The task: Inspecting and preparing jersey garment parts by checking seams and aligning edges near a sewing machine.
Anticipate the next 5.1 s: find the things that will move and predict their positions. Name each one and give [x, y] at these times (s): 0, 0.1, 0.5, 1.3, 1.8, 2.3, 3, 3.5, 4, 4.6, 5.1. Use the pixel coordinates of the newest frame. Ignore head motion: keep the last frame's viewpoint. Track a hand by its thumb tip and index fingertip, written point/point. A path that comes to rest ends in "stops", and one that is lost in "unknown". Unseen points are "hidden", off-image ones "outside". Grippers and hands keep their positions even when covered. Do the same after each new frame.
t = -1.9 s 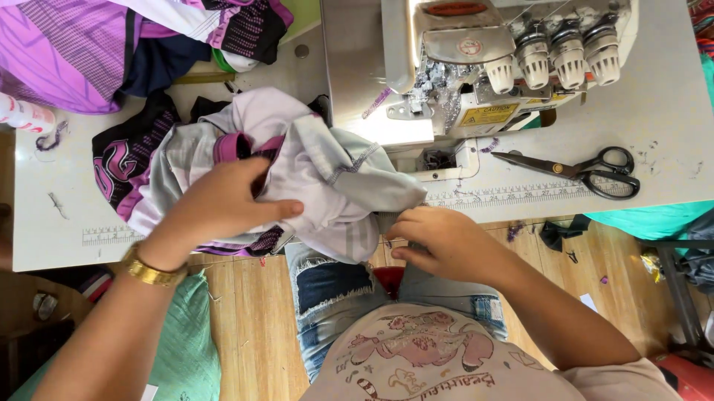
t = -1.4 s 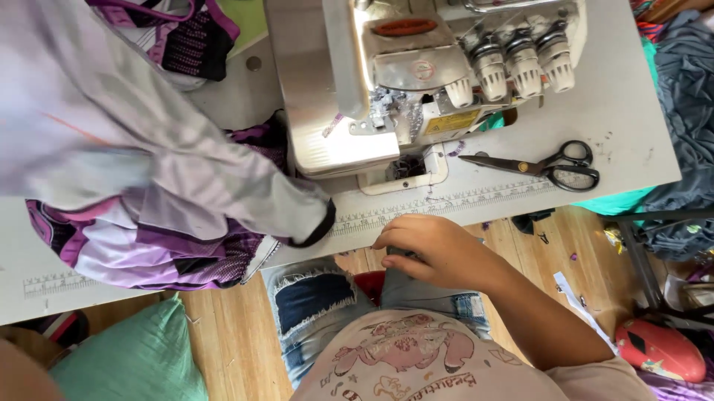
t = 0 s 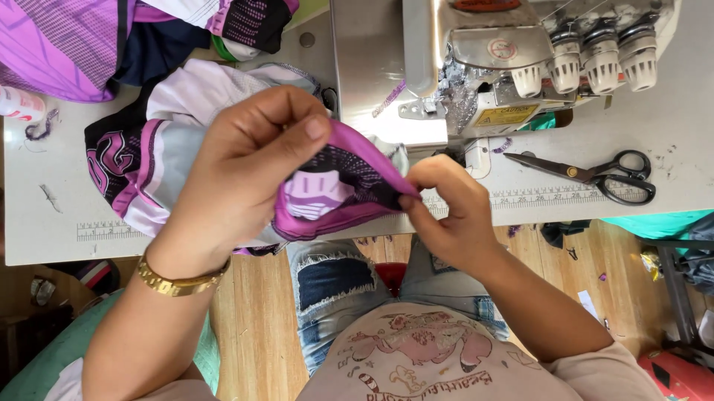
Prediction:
purple, white and grey jersey: [218, 145] [224, 148] [237, 151] [249, 162] stops
left hand: [323, 123]/[317, 142] [298, 113]/[302, 124] [287, 122]/[291, 134] [411, 208]/[421, 198] [373, 194]/[396, 202] [380, 188]/[368, 225] [383, 184]/[360, 126] [400, 191]/[375, 142] [408, 196]/[406, 203] [413, 200]/[410, 201] [400, 212]/[414, 177]
right hand: [405, 193]/[403, 190] [421, 189]/[409, 185] [490, 183]/[475, 164] [423, 216]/[421, 217] [441, 192]/[438, 171] [501, 156]/[481, 159] [451, 177]/[441, 172] [388, 212]/[425, 166] [422, 180]/[419, 175] [433, 179]/[435, 184] [414, 202]/[427, 163]

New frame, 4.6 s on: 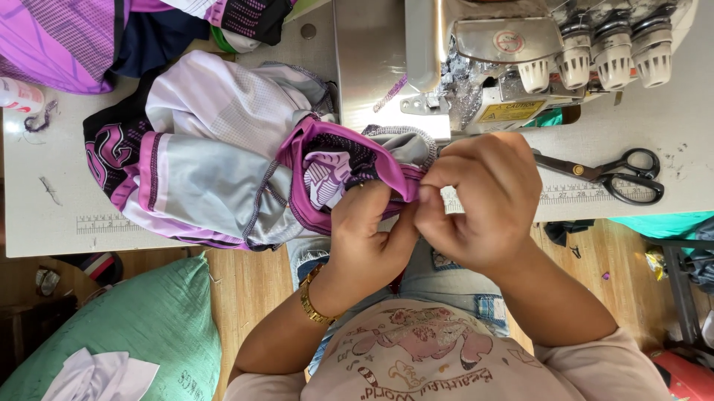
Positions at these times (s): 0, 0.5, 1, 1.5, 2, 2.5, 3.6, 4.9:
black tailor scissors: [592, 173] [592, 173] [592, 173] [592, 173] [592, 173] [589, 173] [472, 223] [474, 226]
left hand: [412, 198]/[409, 199] [398, 211]/[413, 175] [412, 179]/[426, 170] [399, 176]/[400, 198] [401, 199]/[398, 187] [374, 183]/[379, 172] [410, 201]/[397, 187] [402, 205]/[396, 193]
right hand: [433, 178]/[434, 183] [413, 201]/[426, 161] [464, 176]/[437, 174] [467, 178]/[439, 179] [451, 180]/[432, 173] [540, 175]/[543, 154] [456, 217]/[427, 185] [458, 221]/[425, 188]

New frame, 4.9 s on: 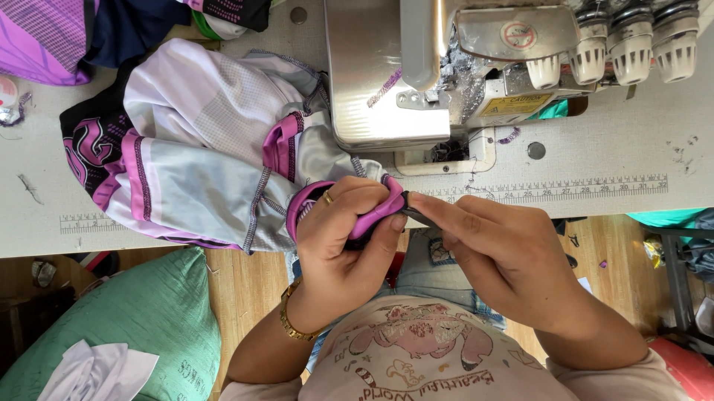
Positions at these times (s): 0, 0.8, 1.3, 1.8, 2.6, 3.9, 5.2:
left hand: [397, 215]/[391, 201] [402, 218]/[392, 218] [406, 220]/[400, 218] [402, 224]/[397, 213] [403, 221]/[395, 226] [376, 205]/[393, 196] [394, 221]/[404, 220]
right hand: [457, 228]/[422, 196] [448, 226]/[419, 198] [438, 234]/[421, 194] [442, 240]/[417, 206] [444, 237]/[421, 207] [444, 243]/[422, 207] [451, 245]/[426, 210]

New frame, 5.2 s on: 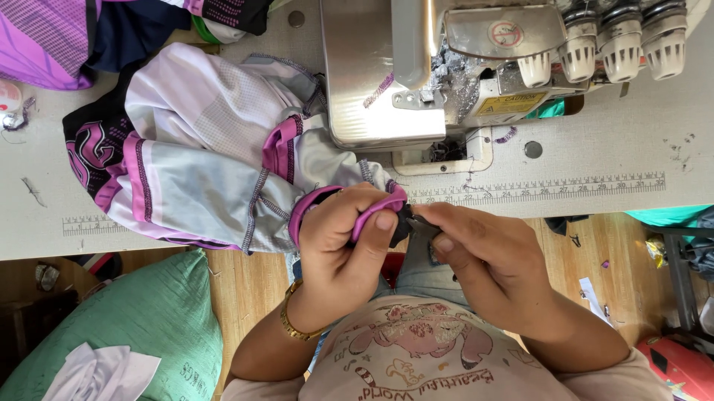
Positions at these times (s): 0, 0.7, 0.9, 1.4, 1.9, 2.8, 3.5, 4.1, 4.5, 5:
black tailor scissors: [469, 247] [467, 248] [466, 248] [466, 248] [467, 250] [457, 239] [452, 243] [451, 255] [452, 254] [469, 227]
left hand: [388, 218]/[399, 217] [403, 225]/[395, 203] [395, 224]/[389, 215] [387, 215]/[392, 219] [389, 222]/[390, 222] [393, 230]/[391, 216] [360, 229]/[354, 233] [366, 241]/[373, 250] [377, 231]/[379, 217] [396, 215]/[398, 211]
right hand: [447, 242]/[422, 208] [443, 239]/[416, 204] [436, 243]/[410, 208] [439, 242]/[411, 209] [444, 245]/[416, 213] [469, 212]/[441, 177] [463, 247]/[417, 192] [429, 255]/[410, 219] [431, 252]/[417, 216] [448, 215]/[444, 181]

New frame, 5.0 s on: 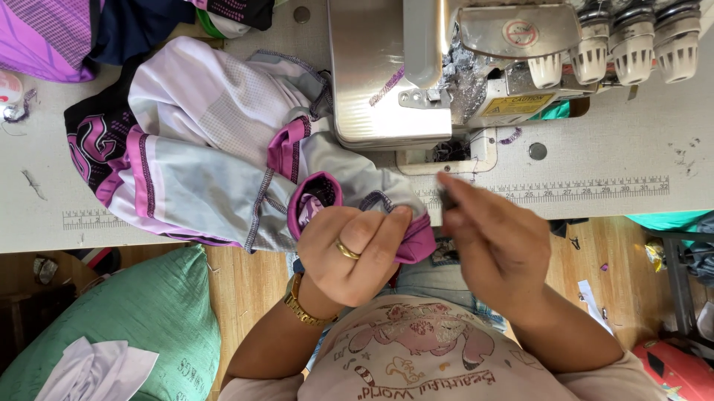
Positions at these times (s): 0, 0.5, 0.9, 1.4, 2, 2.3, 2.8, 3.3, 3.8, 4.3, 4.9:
black tailor scissors: [474, 228] [459, 256] [456, 264] [462, 256] [469, 252] [493, 237] [593, 166] [587, 159] stops
left hand: [401, 214]/[404, 211] [401, 228]/[369, 221] [380, 230]/[376, 240] [390, 235]/[388, 233] [398, 213]/[401, 205] [394, 198]/[404, 200] [398, 197]/[388, 182] [403, 204]/[404, 204] [418, 210]/[394, 219] [413, 245]/[387, 267] [395, 172]/[382, 179]
right hand: [453, 216]/[450, 181] [433, 255]/[409, 219] [429, 262]/[407, 227] [432, 254]/[415, 221] [440, 251]/[429, 225] [499, 223]/[484, 205] [501, 168]/[519, 164] [445, 212]/[434, 198] [451, 217]/[438, 230] [438, 206]/[435, 205] [376, 203]/[422, 174]

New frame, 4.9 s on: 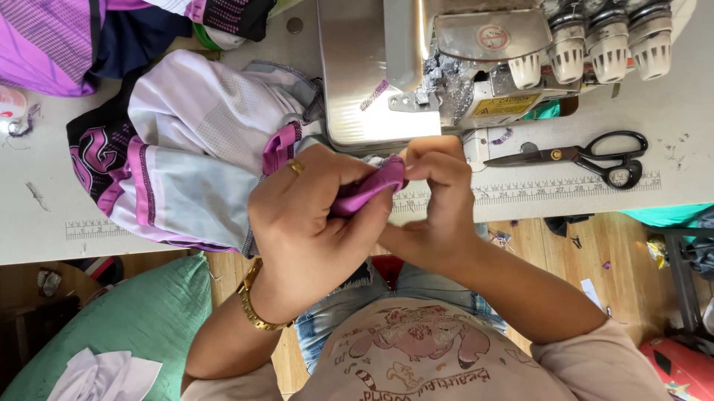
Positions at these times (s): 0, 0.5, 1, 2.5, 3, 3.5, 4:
left hand: [381, 171]/[368, 178] [350, 170]/[357, 183] [376, 191]/[388, 172] [388, 196]/[349, 220] [390, 195]/[346, 214] [390, 194]/[350, 212] [392, 188]/[396, 207]
right hand: [367, 203]/[409, 172] [454, 150]/[434, 148] [418, 194]/[405, 182] [414, 178]/[408, 183] [411, 182]/[400, 180] [420, 172]/[397, 176] [427, 220]/[416, 232]

